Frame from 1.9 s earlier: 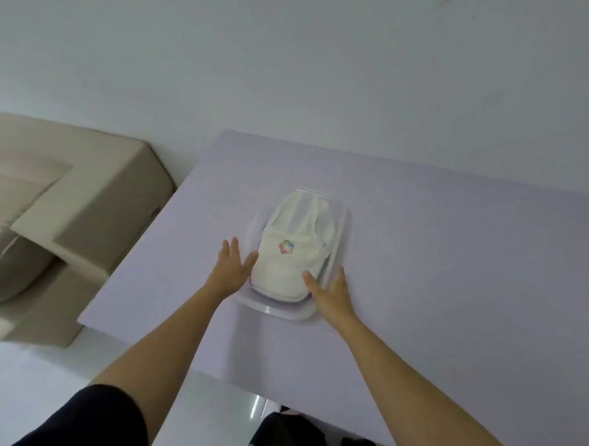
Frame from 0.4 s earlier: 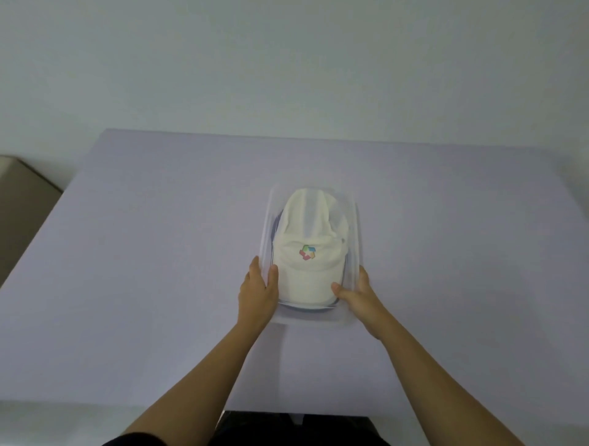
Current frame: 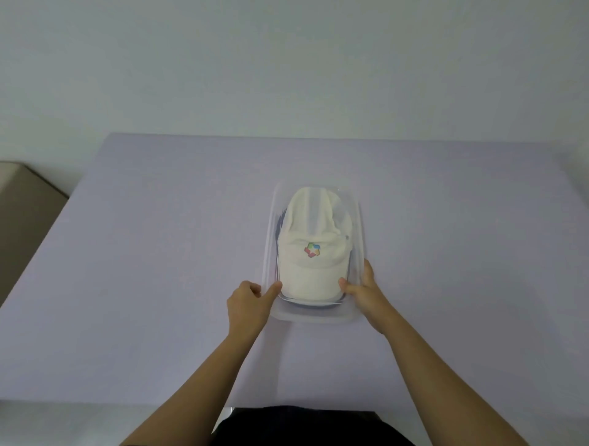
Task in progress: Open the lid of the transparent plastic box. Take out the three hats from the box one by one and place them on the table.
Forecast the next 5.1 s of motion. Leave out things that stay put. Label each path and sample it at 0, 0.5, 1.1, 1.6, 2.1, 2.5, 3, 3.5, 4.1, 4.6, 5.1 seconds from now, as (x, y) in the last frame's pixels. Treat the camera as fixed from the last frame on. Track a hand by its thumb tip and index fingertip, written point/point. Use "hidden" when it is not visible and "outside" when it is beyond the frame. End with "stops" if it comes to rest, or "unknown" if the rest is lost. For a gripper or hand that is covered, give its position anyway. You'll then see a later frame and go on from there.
transparent plastic lid: (315, 248) (316, 250) (315, 248) (312, 244) (200, 230) (225, 251) stops
white cap with colorful logo: (314, 245) (314, 245) (314, 245) (314, 245) (314, 245) (314, 245) (314, 245) (314, 245) (314, 235) (379, 146) (392, 199)
left hand: (278, 281)/(262, 292) (287, 290)/(267, 297) (284, 288)/(263, 295) (275, 279)/(260, 269) (154, 274)/(147, 259) (184, 288)/(178, 268) (196, 290)/(182, 271) (190, 292)/(177, 276) (268, 247)/(273, 257) (269, 244)/(274, 252) (271, 244)/(279, 250)
right hand: (337, 278)/(361, 257) (339, 277)/(362, 257) (338, 275)/(362, 257) (363, 259)/(361, 255) (351, 300)/(361, 255) (352, 301)/(361, 253) (352, 302)/(362, 255) (333, 291)/(334, 246) (315, 296)/(299, 243) (410, 207)/(397, 167) (418, 242)/(390, 215)

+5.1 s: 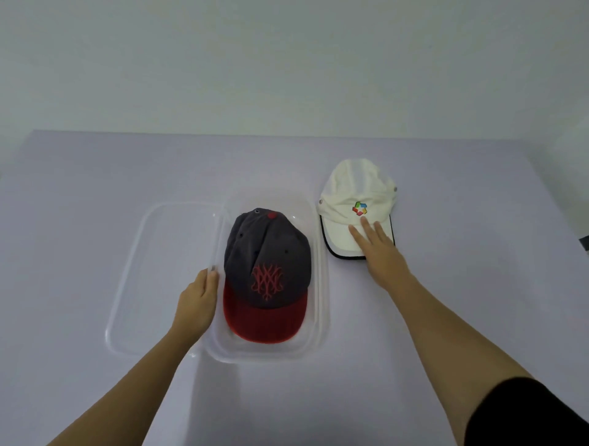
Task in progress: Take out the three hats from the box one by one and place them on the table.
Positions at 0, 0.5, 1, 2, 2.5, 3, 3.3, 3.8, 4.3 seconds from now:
white cap with colorful logo: (358, 206) (358, 186) stops
dark gray cap with maroon brim: (267, 274) (267, 274) (265, 271) (266, 260) (292, 225) (399, 299) (387, 304) stops
left hand: (212, 268)/(225, 273) (212, 267)/(219, 268) (211, 271)/(218, 285) (212, 270)/(218, 285) (244, 196)/(262, 209) (365, 262)/(356, 261) (369, 291)/(357, 292) (295, 274)/(283, 243) (214, 303)/(203, 263)
right hand: (384, 255)/(354, 225) (343, 239)/(329, 205) (277, 335)/(250, 273) (280, 315)/(265, 274) (337, 283)/(306, 250) (412, 343)/(439, 281) (393, 336)/(422, 288) (355, 307)/(361, 271) (296, 324)/(315, 271)

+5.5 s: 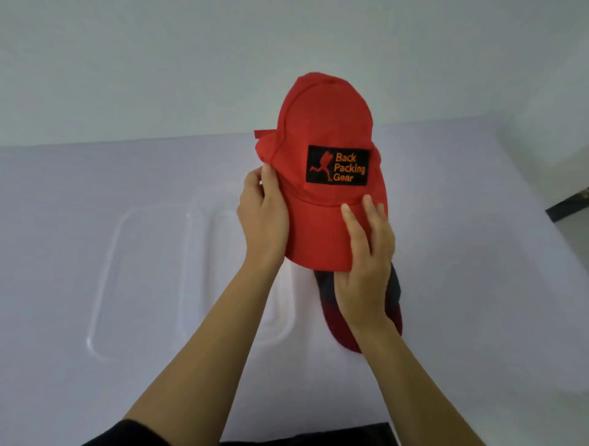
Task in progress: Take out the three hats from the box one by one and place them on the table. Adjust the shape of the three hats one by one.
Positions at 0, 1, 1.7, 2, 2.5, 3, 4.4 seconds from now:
dark gray cap with maroon brim: (348, 303) (348, 303) (348, 303) (348, 303) (357, 282) (359, 262) (385, 240)
red cap with black patch: (325, 173) (442, 229) (452, 243) stops
left hand: (276, 162)/(292, 172) (420, 243)/(406, 237) (430, 275)/(413, 246) (384, 331)/(361, 297) (371, 329)/(370, 292) (351, 319)/(386, 287) (367, 297)/(363, 247)
right hand: (341, 234)/(363, 203) (474, 281)/(461, 250) (460, 320)/(445, 272) (398, 343)/(401, 290) (392, 337)/(396, 291) (401, 303)/(409, 261) (417, 295)/(431, 238)

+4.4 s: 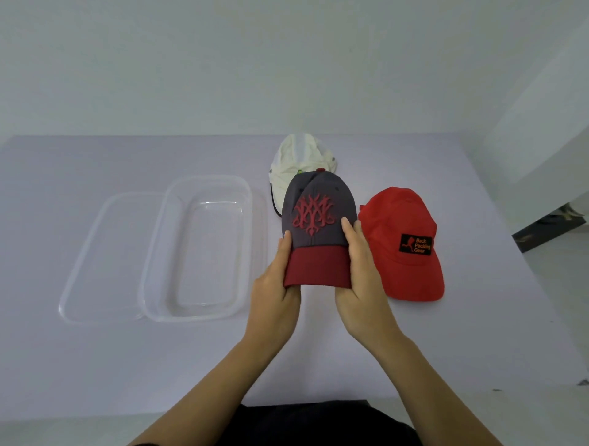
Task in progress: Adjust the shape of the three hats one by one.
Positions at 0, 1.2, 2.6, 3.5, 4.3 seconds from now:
dark gray cap with maroon brim: (318, 225) (300, 222) (322, 260) (317, 297) (318, 286)
left hand: (289, 270)/(287, 225) (291, 257)/(287, 222) (305, 184)/(311, 216) (309, 270)/(308, 263) (292, 242)/(286, 261)
right hand: (333, 271)/(342, 218) (316, 258)/(324, 218) (356, 229)/(346, 201) (335, 276)/(329, 268) (332, 248)/(339, 264)

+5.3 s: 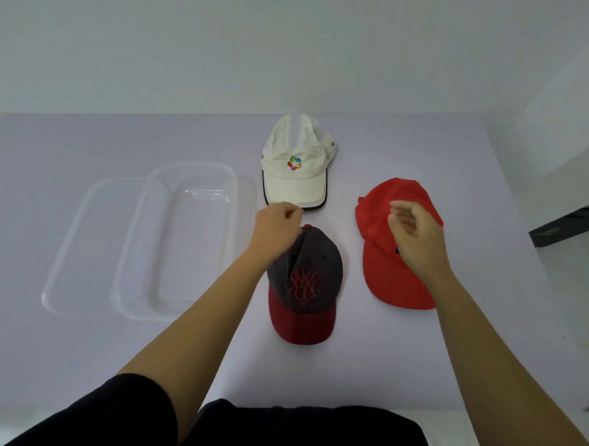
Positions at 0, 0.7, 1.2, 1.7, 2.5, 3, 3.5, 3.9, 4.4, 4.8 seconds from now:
red cap with black patch: (399, 245) (410, 241) (432, 230) (442, 225) (418, 234) (413, 226) (430, 225) (427, 249) (436, 219) (444, 201)
left hand: (295, 210)/(304, 218) (393, 300)/(389, 258) (405, 278)/(421, 239) (416, 270)/(393, 222) (392, 275)/(417, 234) (353, 241)/(349, 195) (361, 247)/(365, 199) (384, 261)/(379, 224) (360, 241)/(363, 190) (387, 252)/(403, 194)
right hand: (395, 215)/(391, 202) (440, 300)/(444, 268) (447, 277)/(471, 238) (434, 259)/(450, 221) (396, 281)/(419, 220) (429, 291)/(428, 234) (423, 293)/(456, 236) (390, 305)/(435, 255) (450, 278)/(494, 216) (449, 252)/(512, 195)

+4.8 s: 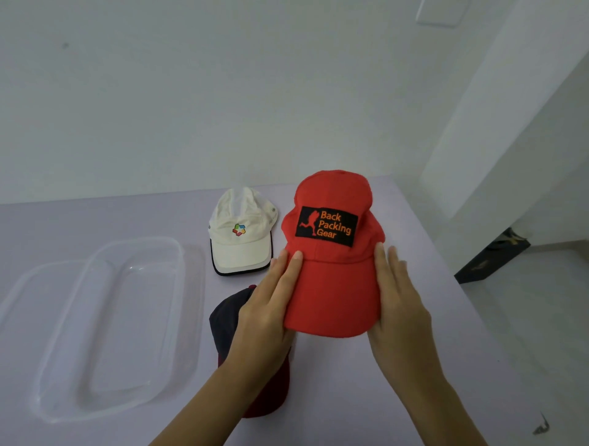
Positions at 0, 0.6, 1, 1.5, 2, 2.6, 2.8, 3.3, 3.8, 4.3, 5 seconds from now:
red cap with black patch: (332, 250) (320, 250) (334, 253) (323, 289) (314, 320) (336, 337) (345, 342) (344, 335) (345, 337) (340, 326) (338, 328)
left hand: (302, 299)/(302, 248) (291, 297)/(297, 246) (305, 321)/(319, 262) (281, 230)/(302, 235) (309, 242)/(303, 264) (327, 286)/(334, 287) (338, 297)/(341, 298) (336, 287)/(320, 279) (344, 278)/(338, 291) (329, 265)/(329, 273) (327, 269)/(327, 275)
right hand: (359, 293)/(386, 240) (334, 288)/(361, 244) (362, 278)/(342, 257) (358, 333)/(344, 287) (346, 293)/(343, 256) (341, 299)/(340, 281) (345, 302)/(344, 293) (357, 290)/(355, 284) (366, 311)/(358, 302) (371, 290)/(361, 295) (361, 282)/(360, 303)

